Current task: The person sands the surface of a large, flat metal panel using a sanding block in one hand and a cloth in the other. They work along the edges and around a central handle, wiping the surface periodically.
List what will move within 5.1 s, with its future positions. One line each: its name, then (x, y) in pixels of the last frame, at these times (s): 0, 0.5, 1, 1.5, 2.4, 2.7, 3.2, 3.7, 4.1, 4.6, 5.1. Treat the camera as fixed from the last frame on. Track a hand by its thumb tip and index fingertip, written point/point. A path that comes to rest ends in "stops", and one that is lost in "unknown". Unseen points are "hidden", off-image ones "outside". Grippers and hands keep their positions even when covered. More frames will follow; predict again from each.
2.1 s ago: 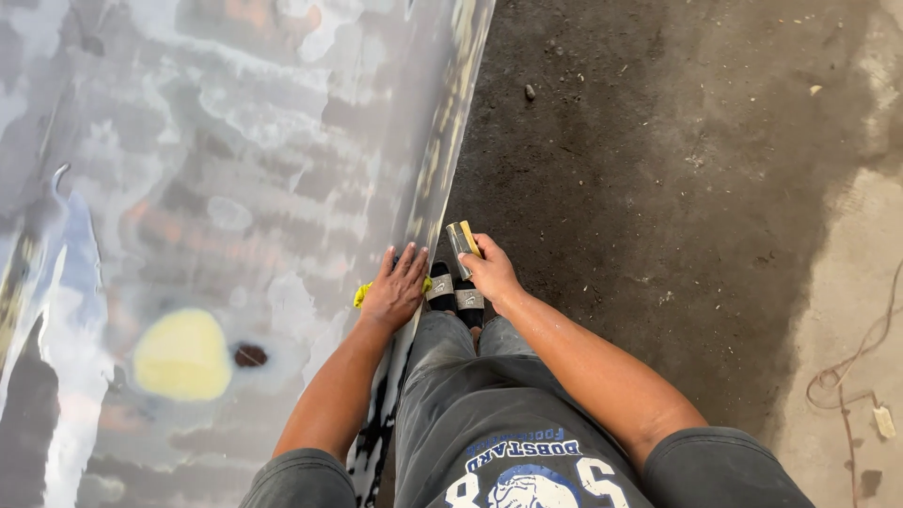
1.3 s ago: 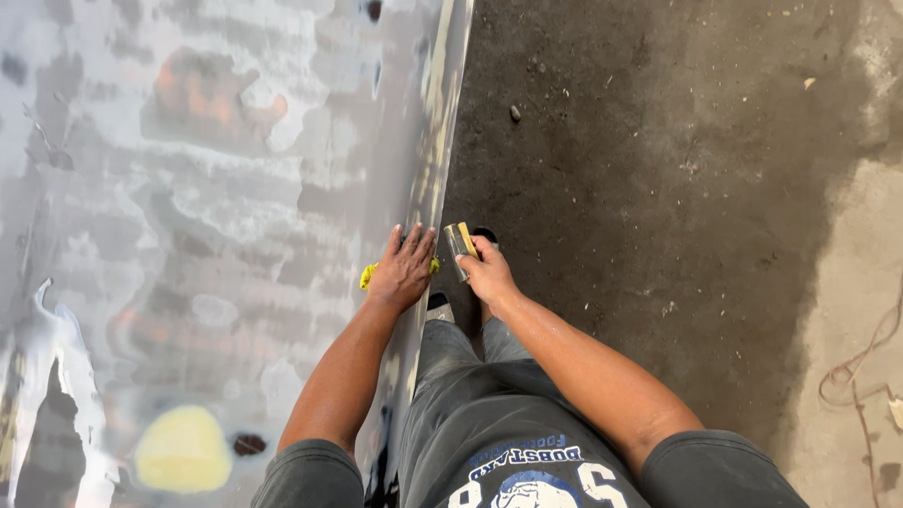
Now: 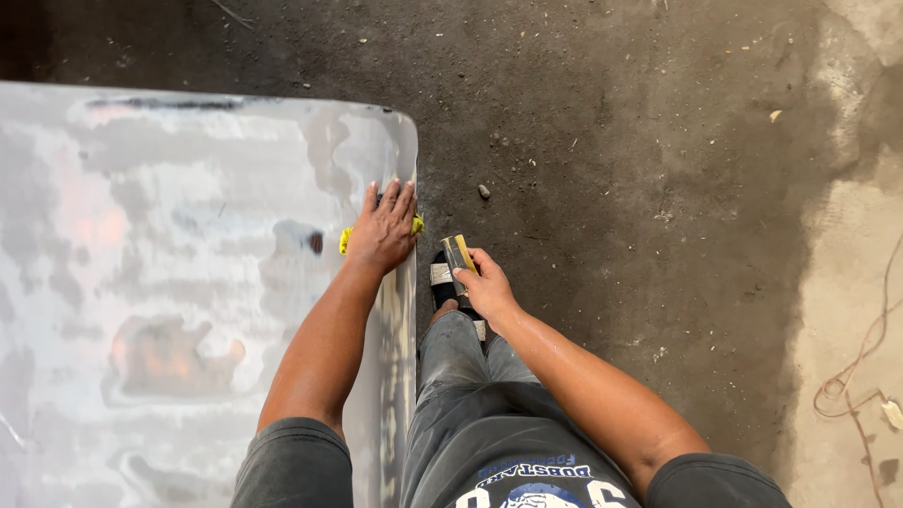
yellow and dark gray cloth: (381, 229) (384, 175) (383, 142) (373, 218) (270, 212) (268, 212) (267, 210) (268, 210) (267, 210) (316, 208) (342, 241)
yellow sanding block with dark sandpaper: (460, 260) (468, 218) (473, 217) (468, 222) (384, 154) (368, 272) (364, 255) (349, 245) (395, 133) (400, 134) (420, 211)
left hand: (418, 230)/(412, 193) (421, 179)/(409, 138) (419, 135)/(408, 96) (412, 233)/(408, 198) (282, 195)/(250, 174) (280, 195)/(254, 176) (280, 192)/(254, 174) (280, 194)/(254, 175) (281, 196)/(261, 181) (346, 207)/(321, 177) (365, 240)/(352, 211)
right hand: (457, 270)/(455, 257) (464, 227)/(461, 215) (470, 227)/(467, 216) (467, 228)/(463, 217) (393, 178)/(389, 155) (389, 284)/(367, 273) (378, 251)/(372, 242) (364, 252)/(351, 246) (393, 148)/(399, 134) (403, 149)/(406, 132) (420, 225)/(421, 206)

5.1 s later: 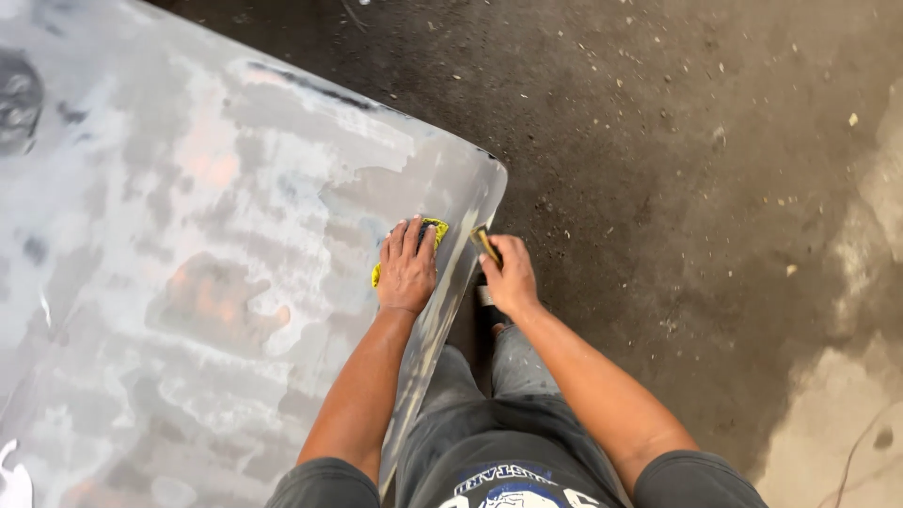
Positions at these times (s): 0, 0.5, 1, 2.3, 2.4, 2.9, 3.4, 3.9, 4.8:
yellow and dark gray cloth: (411, 248) (450, 213) (436, 195) (476, 157) (475, 157) (434, 136) (438, 149) (337, 109) (149, 29)
yellow sanding block with dark sandpaper: (487, 247) (515, 198) (536, 162) (457, 69) (460, 72) (463, 87) (450, 102) (366, 41) outside
left hand: (431, 254)/(430, 226) (463, 216)/(447, 193) (473, 211)/(436, 189) (507, 158)/(481, 136) (504, 154)/(478, 134) (470, 133)/(441, 119) (501, 132)/(458, 124) (388, 83)/(350, 80) (202, 6)/(161, 4)
right hand: (483, 259)/(489, 243) (517, 209)/(516, 189) (540, 175)/(536, 157) (468, 75)/(452, 66) (473, 76)/(457, 68) (475, 94)/(457, 86) (460, 110)/(444, 102) (379, 47)/(362, 42) outside

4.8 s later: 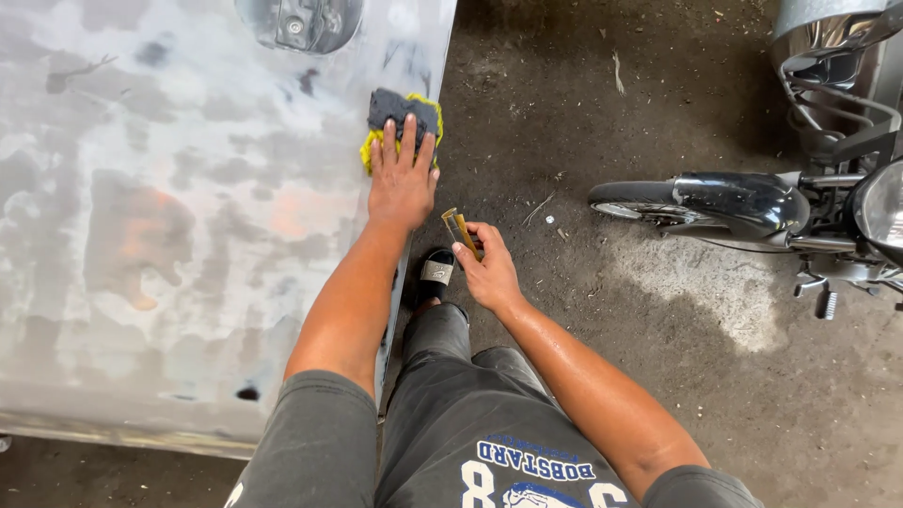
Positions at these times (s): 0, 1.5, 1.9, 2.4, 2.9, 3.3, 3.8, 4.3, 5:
yellow and dark gray cloth: (402, 128) (333, 404) (298, 404) (302, 392) (308, 369) (307, 369) (309, 366) (309, 369) (328, 322)
yellow sanding block with dark sandpaper: (461, 233) (447, 381) (420, 411) (368, 451) (375, 408) (373, 389) (373, 395) (374, 399) (388, 316)
left hand: (435, 172)/(429, 135) (362, 429)/(344, 398) (317, 426)/(297, 396) (322, 410)/(307, 374) (331, 389)/(317, 352) (329, 391)/(317, 354) (330, 387)/(317, 350) (330, 389)/(317, 352) (352, 340)/(333, 305)
right hand: (456, 246)/(462, 227) (442, 394)/(449, 371) (414, 423)/(424, 400) (370, 470)/(364, 453) (384, 423)/(374, 409) (378, 408)/(369, 394) (382, 412)/(368, 401) (384, 415)/(372, 402) (395, 336)/(384, 321)

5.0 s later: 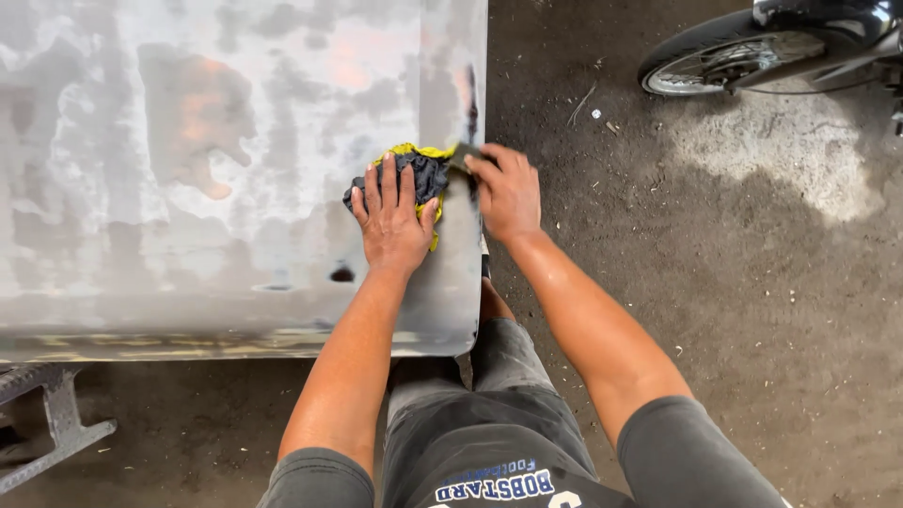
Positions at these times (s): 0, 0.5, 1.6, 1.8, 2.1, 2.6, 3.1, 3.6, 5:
yellow and dark gray cloth: (404, 186) (397, 137) (398, 109) (400, 110) (398, 111) (397, 111) (401, 104) (407, 86) (414, 73)
yellow sanding block with dark sandpaper: (471, 161) (471, 161) (469, 172) (473, 33) (472, 171) (470, 167) (470, 111) (472, 59) (474, 174)
left hand: (434, 203)/(406, 168) (421, 150)/(390, 121) (426, 121)/(392, 94) (426, 124)/(393, 97) (426, 123)/(391, 97) (426, 123)/(391, 95) (431, 119)/(397, 89) (436, 100)/(411, 70) (435, 86)/(416, 57)
right hand: (482, 185)/(467, 166) (492, 172)/(469, 158) (490, 187)/(468, 169) (483, 50)/(474, 32) (491, 174)/(470, 160) (489, 180)/(469, 162) (487, 126)/(469, 113) (481, 79)/(472, 62) (488, 189)/(471, 174)

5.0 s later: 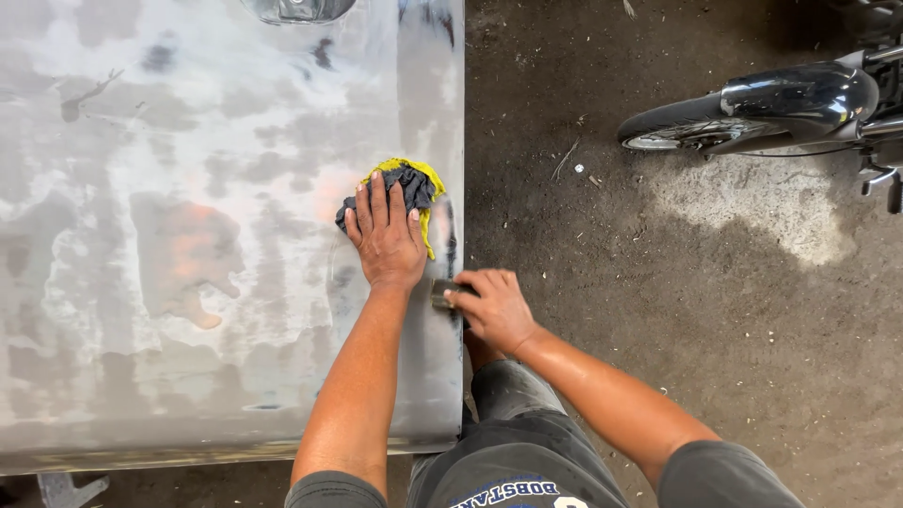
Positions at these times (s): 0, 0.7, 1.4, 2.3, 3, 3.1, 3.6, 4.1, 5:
yellow and dark gray cloth: (394, 199) (391, 206) (390, 213) (381, 299) (380, 350) (380, 347) (380, 343) (379, 348) (383, 361)
yellow sanding block with dark sandpaper: (451, 295) (452, 228) (455, 168) (450, 375) (444, 372) (446, 415) (451, 377) (451, 340) (453, 418)
left hand: (413, 212)/(395, 183) (410, 222)/(394, 195) (408, 230)/(390, 202) (396, 316)/(379, 288) (395, 365)/(383, 337) (396, 366)/(383, 337) (395, 364)/(382, 336) (396, 364)/(383, 337) (399, 377)/(385, 352)
right hand: (465, 308)/(449, 296) (462, 241)/(450, 236) (459, 187)/(455, 176) (461, 388)/(450, 377) (457, 383)/(445, 373) (458, 429)/(446, 419) (464, 388)/(452, 380) (464, 352)/(455, 343) (465, 429)/(455, 424)

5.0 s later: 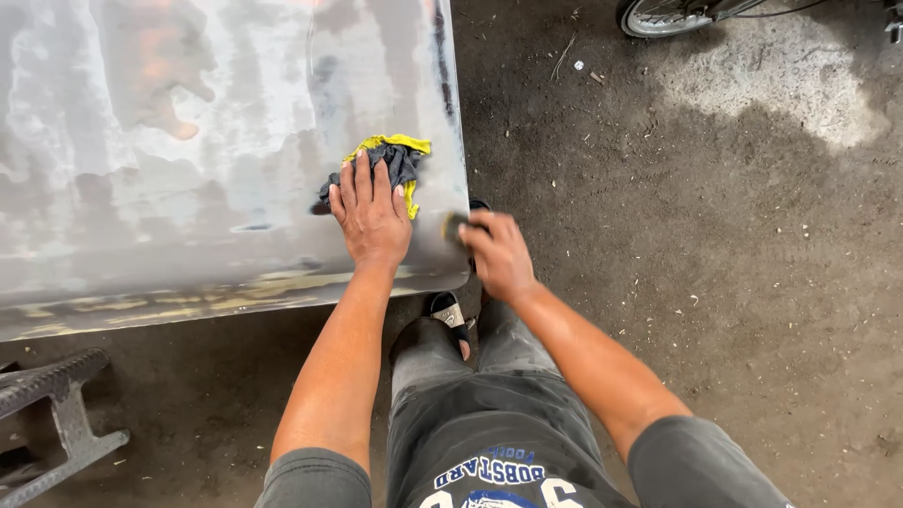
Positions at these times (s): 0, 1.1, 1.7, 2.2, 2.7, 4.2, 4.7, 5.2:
yellow and dark gray cloth: (378, 171) (381, 175) (382, 175) (383, 175) (383, 177) (384, 179) (380, 177) (439, 174)
yellow sanding block with dark sandpaper: (461, 229) (461, 265) (454, 273) (457, 263) (451, 283) (454, 175) (447, 131) (513, 231)
left hand: (398, 190)/(380, 162) (402, 197)/(385, 168) (402, 197)/(384, 168) (406, 196)/(388, 167) (405, 199)/(387, 170) (405, 198)/(389, 170) (410, 194)/(390, 163) (473, 207)/(470, 168)
right hand: (476, 243)/(464, 232) (474, 281)/(463, 268) (472, 291)/(455, 278) (476, 276)/(460, 265) (475, 296)/(453, 285) (470, 196)/(459, 183) (457, 145)/(454, 135) (509, 232)/(506, 231)

